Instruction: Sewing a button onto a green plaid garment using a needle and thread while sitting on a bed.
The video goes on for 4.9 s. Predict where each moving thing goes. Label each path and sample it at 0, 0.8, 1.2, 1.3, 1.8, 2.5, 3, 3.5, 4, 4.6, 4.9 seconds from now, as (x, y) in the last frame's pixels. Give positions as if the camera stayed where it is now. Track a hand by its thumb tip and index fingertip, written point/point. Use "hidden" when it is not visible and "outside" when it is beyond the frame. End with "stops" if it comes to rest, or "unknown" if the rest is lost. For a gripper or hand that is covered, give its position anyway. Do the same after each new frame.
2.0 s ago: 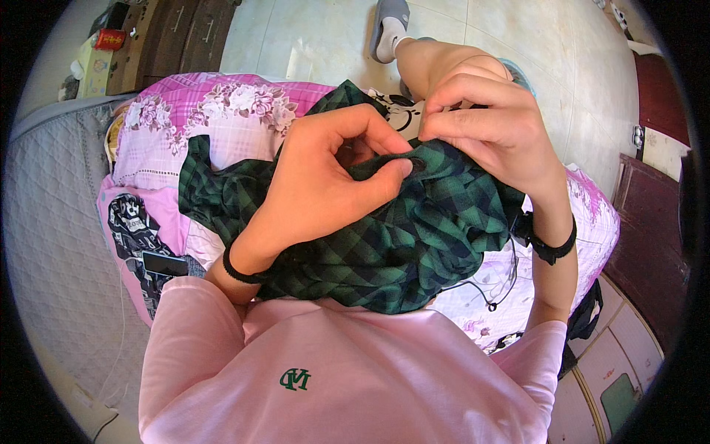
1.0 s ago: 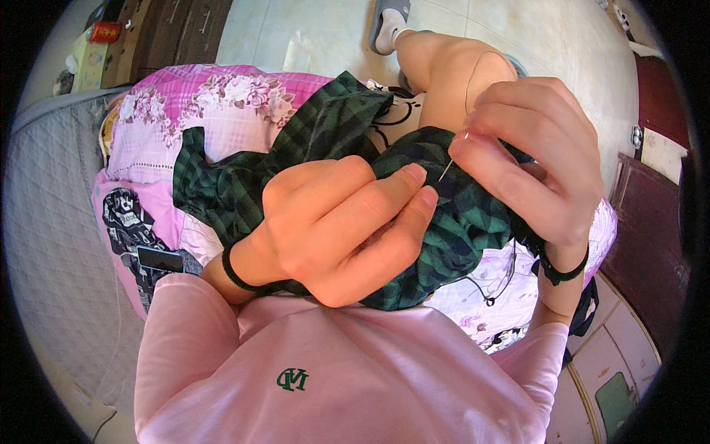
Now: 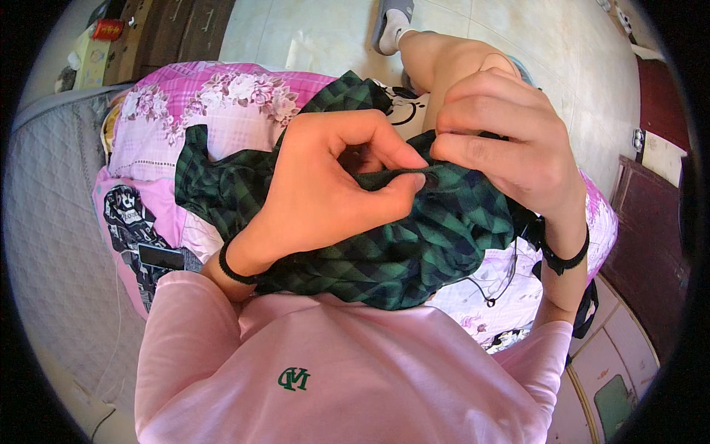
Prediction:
green plaid garment: (383, 244) (379, 240) (380, 241) (385, 244) (386, 243) (423, 172) (408, 174) (390, 257) (382, 245) (408, 240) (416, 215)
sewing needle with thread: (430, 165) hidden hidden hidden hidden (464, 200) (454, 201) (441, 183) (426, 189) (476, 188) hidden
small dark button: (429, 180) (428, 175) (426, 174) (434, 175) (427, 171) hidden hidden hidden (430, 178) (430, 154) (430, 143)
left hand: (407, 181)/(402, 169) (404, 177)/(400, 164) (410, 179)/(408, 159) (407, 175)/(412, 151) (401, 180)/(402, 163) (398, 216)/(433, 215) (398, 221)/(431, 220) (407, 194)/(415, 182) (405, 183)/(405, 159) (452, 168)/(437, 136) (436, 146)/(408, 125)
right hand: (466, 169)/(456, 140) (448, 148)/(444, 137) (445, 147)/(437, 143) (446, 143)/(437, 138) (463, 143)/(460, 132) (500, 199)/(501, 175) (492, 199)/(490, 181) (474, 184)/(465, 157) (451, 165)/(449, 154) (478, 186)/(490, 164) (629, 248)/(629, 239)

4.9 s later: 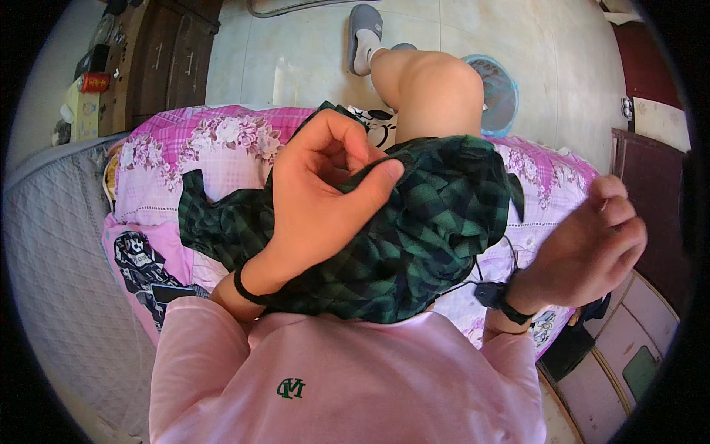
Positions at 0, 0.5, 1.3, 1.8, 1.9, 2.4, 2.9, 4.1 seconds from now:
green plaid garment: (383, 239) (388, 218) (371, 224) (358, 231) (359, 232) (365, 238) (371, 244) (392, 264)
sewing needle with thread: hidden hidden hidden (390, 161) (390, 161) (386, 160) (399, 176) hidden
small dark button: (389, 170) (387, 152) (381, 147) (380, 157) (381, 157) (380, 159) hidden hidden
left hand: (394, 172)/(362, 159) (376, 157)/(347, 148) (369, 161)/(367, 132) (365, 159)/(357, 143) (366, 161)/(358, 144) (365, 162)/(354, 148) (365, 178)/(376, 166) (377, 211)/(398, 190)
right hand: (610, 232)/(608, 224) (632, 254)/(624, 254) (533, 185)/(536, 179) (413, 171)/(410, 167) (412, 171)/(409, 167) (407, 174)/(406, 168) (404, 173)/(409, 171) (438, 164)/(445, 153)

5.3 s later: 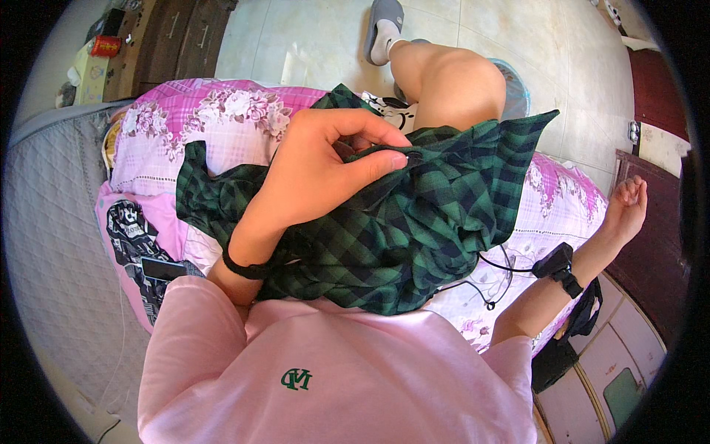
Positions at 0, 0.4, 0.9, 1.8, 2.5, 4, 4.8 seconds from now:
green plaid garment: (377, 228) (376, 228) (373, 228) (413, 240) (400, 245) (376, 241) (402, 234)
sewing needle with thread: hidden hidden hidden (449, 171) (440, 169) (427, 183) (594, 121)
small dark button: (413, 159) (412, 159) (412, 161) hidden hidden (428, 170) (451, 155)
left hand: (394, 162)/(395, 143) (393, 165)/(396, 145) (396, 167)/(395, 150) (393, 190)/(416, 180) (399, 182)/(412, 175) (412, 173)/(409, 155) (437, 171)/(439, 130)
right hand: (642, 180)/(637, 179) (646, 182)/(642, 179) (658, 161)/(655, 154) (479, 171)/(474, 138) (484, 183)/(463, 143) (443, 155)/(437, 149) (616, 127)/(603, 112)

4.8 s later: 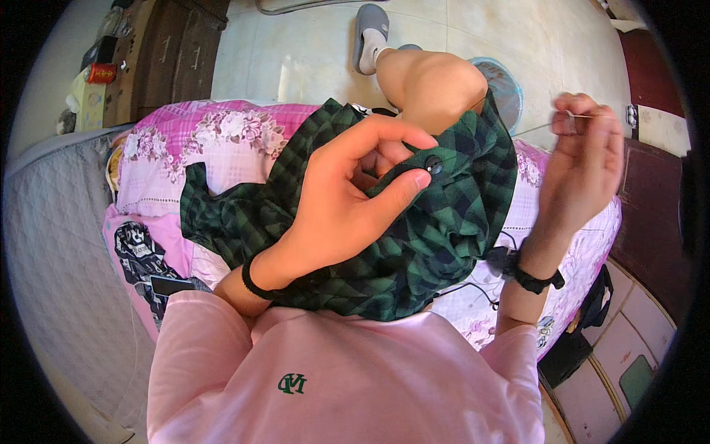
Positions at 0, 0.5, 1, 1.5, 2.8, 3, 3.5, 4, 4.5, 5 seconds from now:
green plaid garment: (388, 244) (383, 238) (382, 236) (378, 233) (378, 182) (380, 182) (382, 173) (395, 266) (369, 244) (368, 244)
sewing needle with thread: (581, 115) (543, 132) (495, 152) (441, 174) hidden hidden hidden hidden hidden hidden
small dark button: (433, 165) (420, 166) (418, 169) (411, 162) hidden hidden hidden hidden (411, 177) (408, 178)
left hand: (420, 182)/(419, 142) (408, 176)/(425, 150) (405, 179)/(425, 153) (395, 167)/(393, 147) (392, 230)/(412, 206) (391, 231)/(411, 207) (385, 230)/(409, 203) (383, 215)/(403, 194) (390, 180)/(385, 163) (391, 180)/(386, 163)
right hand: (605, 119)/(589, 105) (650, 194)/(653, 194) (655, 181)/(657, 175) (454, 189)/(463, 177) (431, 218)/(444, 218) (431, 216)/(441, 212) (435, 219)/(463, 195) (423, 177)/(429, 171) (599, 106)/(595, 106) (625, 142)/(619, 139)

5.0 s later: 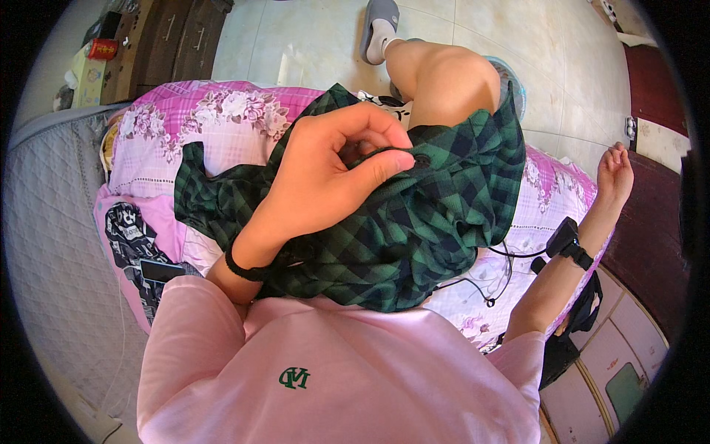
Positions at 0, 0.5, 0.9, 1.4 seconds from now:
left hand: (403, 162)/(400, 144) (392, 154)/(412, 143) (397, 150)/(419, 141) (397, 165)/(407, 139)
right hand: (623, 147)/(618, 143) (620, 133)/(616, 120) (630, 144)/(627, 130) (628, 116)/(629, 108)

